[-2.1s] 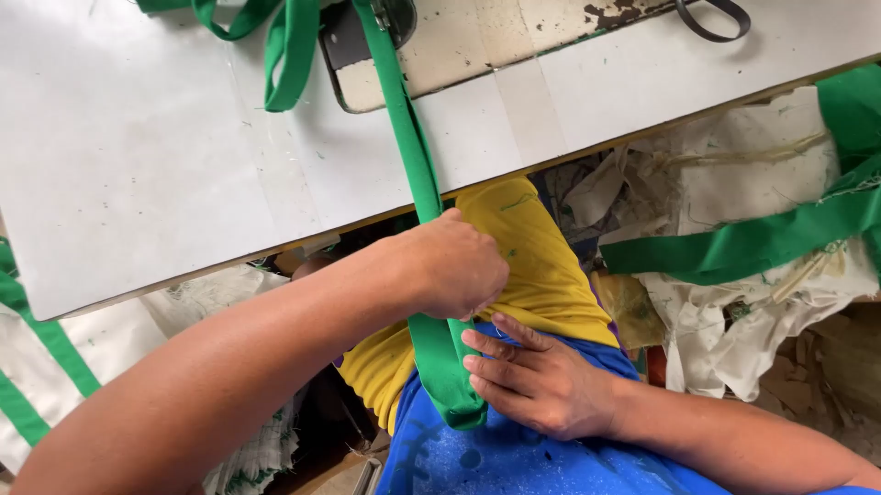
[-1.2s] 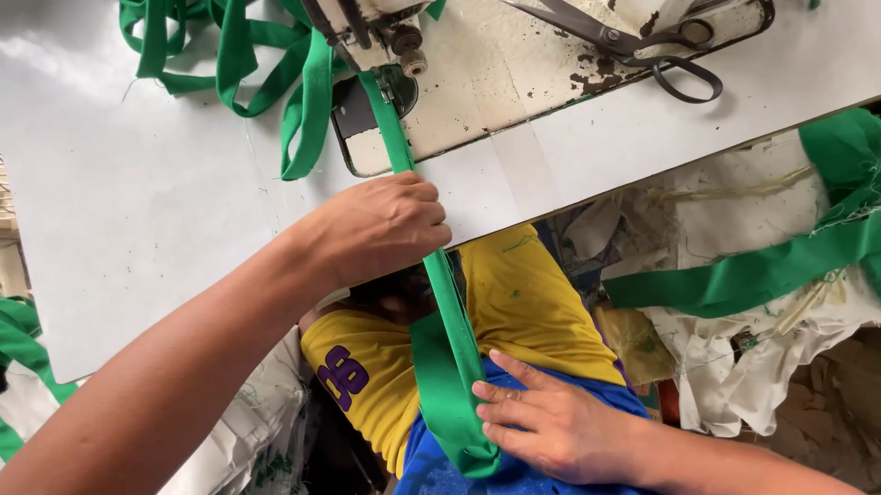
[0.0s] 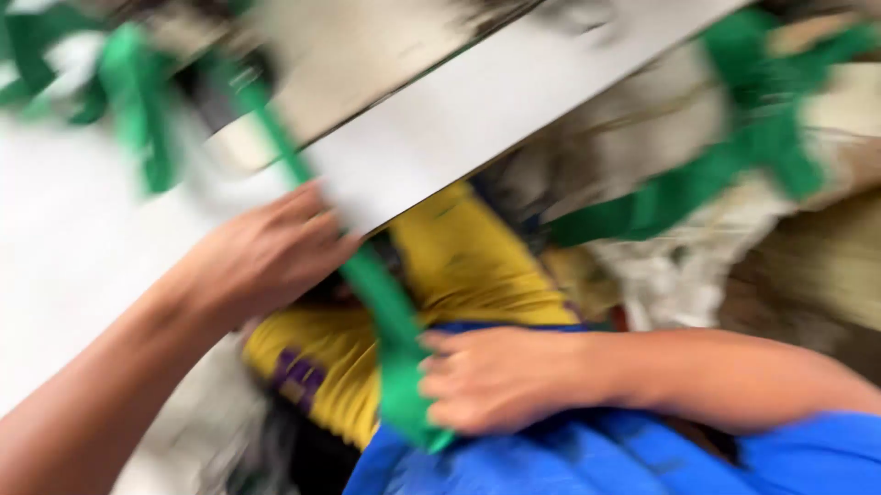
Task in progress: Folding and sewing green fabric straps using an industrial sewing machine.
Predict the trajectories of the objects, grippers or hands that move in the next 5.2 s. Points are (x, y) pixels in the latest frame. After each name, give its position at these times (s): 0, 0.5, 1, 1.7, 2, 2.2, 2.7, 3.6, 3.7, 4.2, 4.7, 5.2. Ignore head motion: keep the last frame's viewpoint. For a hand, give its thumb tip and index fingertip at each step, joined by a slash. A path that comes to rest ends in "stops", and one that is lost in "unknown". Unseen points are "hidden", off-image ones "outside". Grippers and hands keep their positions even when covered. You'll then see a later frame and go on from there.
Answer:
long green fabric strap: (361, 264) (361, 279) (334, 226) (348, 244) (348, 246) (354, 249) (343, 246) (341, 235) (341, 235) (337, 227) (329, 241) (315, 218)
left hand: (337, 251)/(352, 245) (335, 259)/(320, 269) (330, 254)/(340, 254) (357, 254)/(351, 274) (358, 262)/(355, 274) (364, 275)/(363, 268) (403, 282)/(387, 286) (292, 160)/(288, 180) (290, 166)/(289, 178) (297, 172)/(280, 139) (343, 241)/(310, 195) (326, 209)/(288, 166)
right hand: (443, 418)/(461, 412) (443, 422)/(462, 419) (439, 373)/(432, 369) (431, 422)/(441, 413) (457, 411)/(464, 412) (457, 415)/(461, 416) (446, 419)/(452, 415) (446, 416)/(447, 414) (444, 419)/(448, 416) (440, 412)/(446, 410) (424, 422)/(426, 422) (393, 380)/(395, 377)

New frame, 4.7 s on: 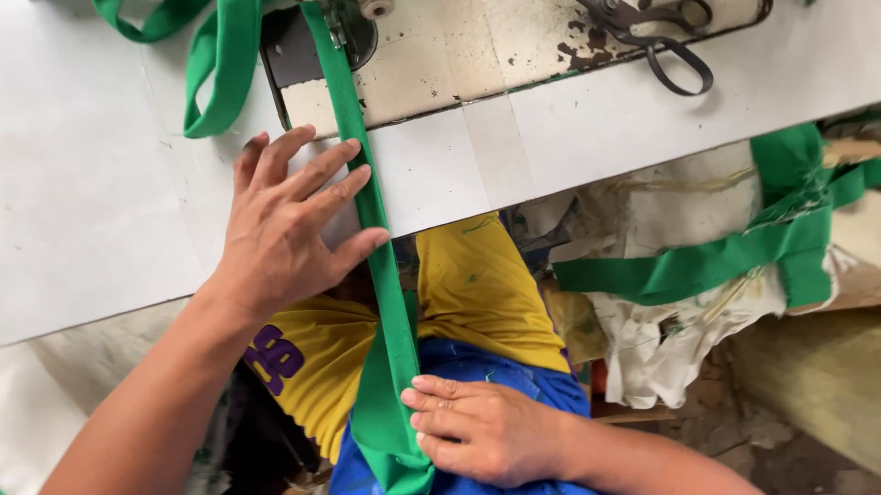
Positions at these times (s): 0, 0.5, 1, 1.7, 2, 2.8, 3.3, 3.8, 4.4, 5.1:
long green fabric strap: (374, 227) (366, 199) (357, 168) (363, 163) (352, 155) (358, 143) (348, 115) (348, 119) (336, 112) (337, 115)
left hand: (387, 231)/(366, 173) (378, 192)/(353, 136) (359, 118)/(330, 57) (384, 195)/(363, 152) (316, 139)/(332, 113) (381, 199)/(370, 176) (360, 128)/(346, 99) (356, 123)/(342, 108) (334, 105)/(301, 22) outside
right hand: (428, 444)/(427, 443) (407, 392)/(407, 389) (398, 329)/(391, 322) (394, 304)/(385, 292) (396, 271)/(378, 260) (394, 271)/(376, 259) (368, 186)/(356, 181) (365, 165)/(360, 162) (352, 106)/(352, 122) (357, 137)/(347, 137)

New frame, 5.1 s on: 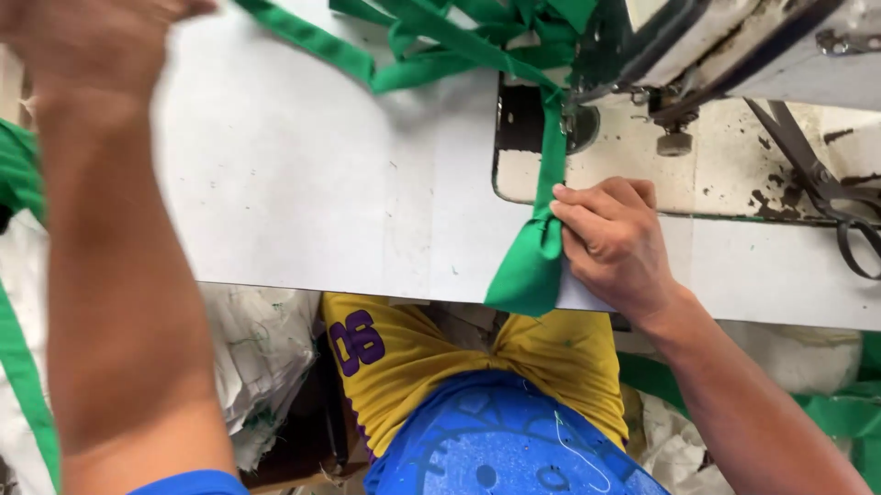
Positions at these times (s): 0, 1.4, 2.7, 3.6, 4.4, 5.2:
long green fabric strap: (548, 193) (542, 194) (544, 320) (547, 335) (554, 340) (543, 326)
left hand: (226, 43)/(181, 42) (536, 154)/(551, 142) (546, 466)/(548, 457) (533, 472)/(520, 459) outside/(542, 494) outside/(531, 475)
right hand: (558, 217)/(551, 213) (572, 189)/(560, 151) (573, 446)/(567, 461) (548, 464)/(561, 477) outside/(554, 494) outside/(522, 484)

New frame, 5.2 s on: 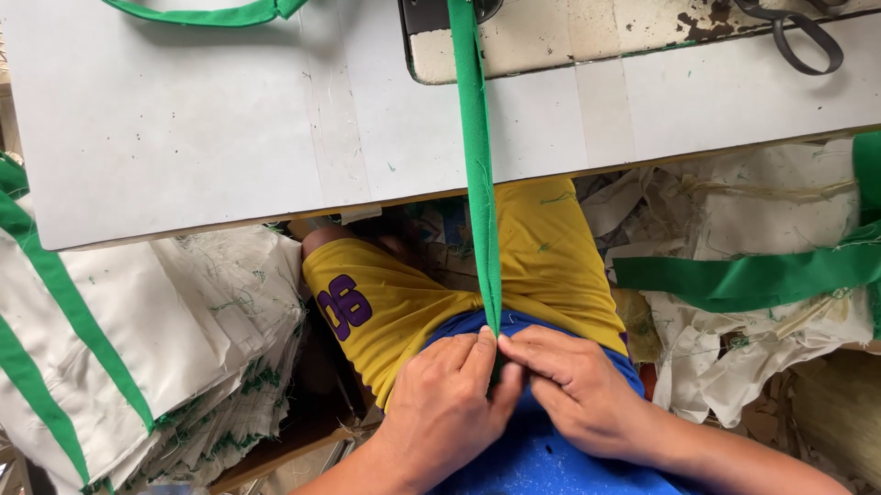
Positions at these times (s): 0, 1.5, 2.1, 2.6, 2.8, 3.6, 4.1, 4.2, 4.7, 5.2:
long green fabric strap: (479, 186) (506, 214) (506, 215) (503, 211) (500, 217) (506, 185) (509, 172) (515, 167) (506, 169) (498, 171)
left hand: (516, 356)/(495, 331) (509, 194)/(485, 195) (494, 182)/(481, 197) (502, 234)/(489, 239) (505, 234)/(489, 243) (463, 62)/(474, 81) (479, 68)/(465, 92) (479, 59)/(469, 87) (483, 85)/(499, 39) (489, 118)/(481, 63)
right hand: (533, 371)/(490, 344) (527, 317)/(515, 308) (540, 327)/(523, 310) (524, 321)/(517, 308) (521, 321)/(517, 307) (526, 329)/(518, 318) (531, 314)/(519, 313) (542, 325)/(525, 318) (521, 337)/(514, 323) (520, 313)/(507, 306)

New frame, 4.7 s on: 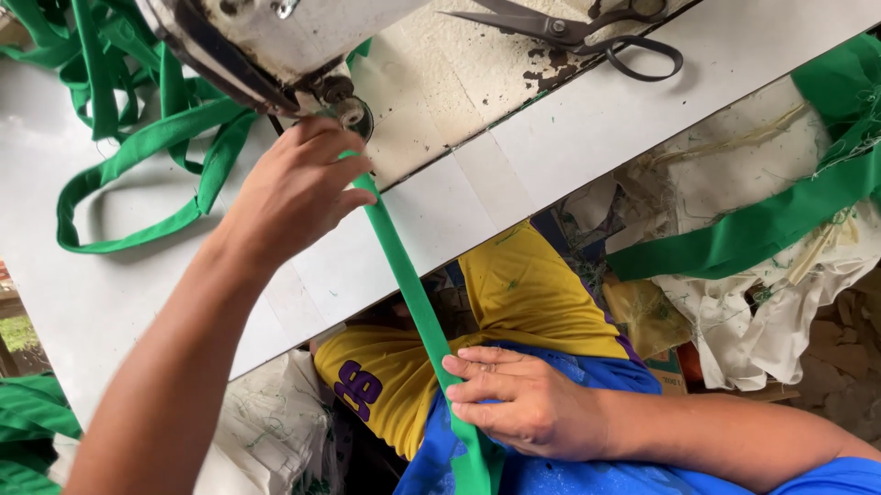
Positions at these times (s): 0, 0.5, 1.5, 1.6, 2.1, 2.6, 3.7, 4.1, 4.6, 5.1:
long green fabric strap: (407, 278) (410, 273) (398, 259) (393, 253) (394, 248) (380, 227) (362, 211) (359, 206) (343, 176) (322, 175)
left hand: (371, 207)/(366, 171) (388, 229)/(364, 190) (397, 216)/(362, 179) (392, 206)/(357, 166) (397, 236)/(377, 211) (379, 194)/(354, 168) (355, 171)/(341, 166) (358, 198)/(356, 193) (347, 172)/(336, 161) (336, 206)/(295, 180)
right hand: (466, 424)/(456, 413) (472, 389)/(459, 387) (435, 340)/(427, 338) (425, 325)/(414, 322) (428, 318)/(417, 314) (394, 272)/(385, 265) (370, 212)/(369, 215) (375, 222)/(370, 221) (360, 190)/(356, 184) (358, 169)/(344, 165)

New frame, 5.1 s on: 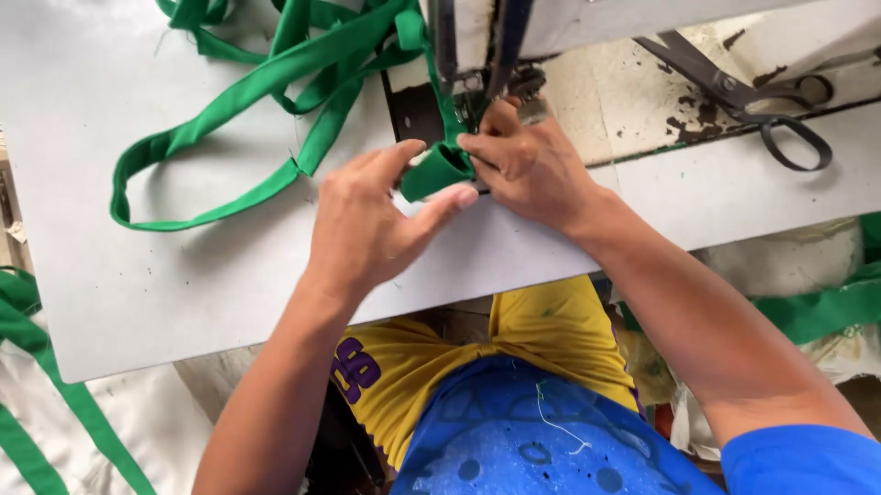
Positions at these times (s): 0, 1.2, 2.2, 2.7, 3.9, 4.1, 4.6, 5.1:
long green fabric strap: (446, 151) (468, 167) (472, 170) (474, 164) (477, 161) (478, 158) (473, 163) (468, 143)
left hand: (472, 195)/(423, 148) (474, 225)/(469, 223) (475, 225)/(469, 236) (473, 234)/(465, 245) (475, 248)/(471, 258) (479, 247)/(477, 249) (475, 258)/(477, 253) (464, 161)/(459, 150)
right hand: (473, 154)/(462, 145) (487, 214)/(488, 241) (493, 226)/(498, 247) (489, 233)/(487, 252) (484, 235)/(484, 252) (491, 235)/(488, 254) (486, 230)/(488, 229) (476, 220)/(479, 215)

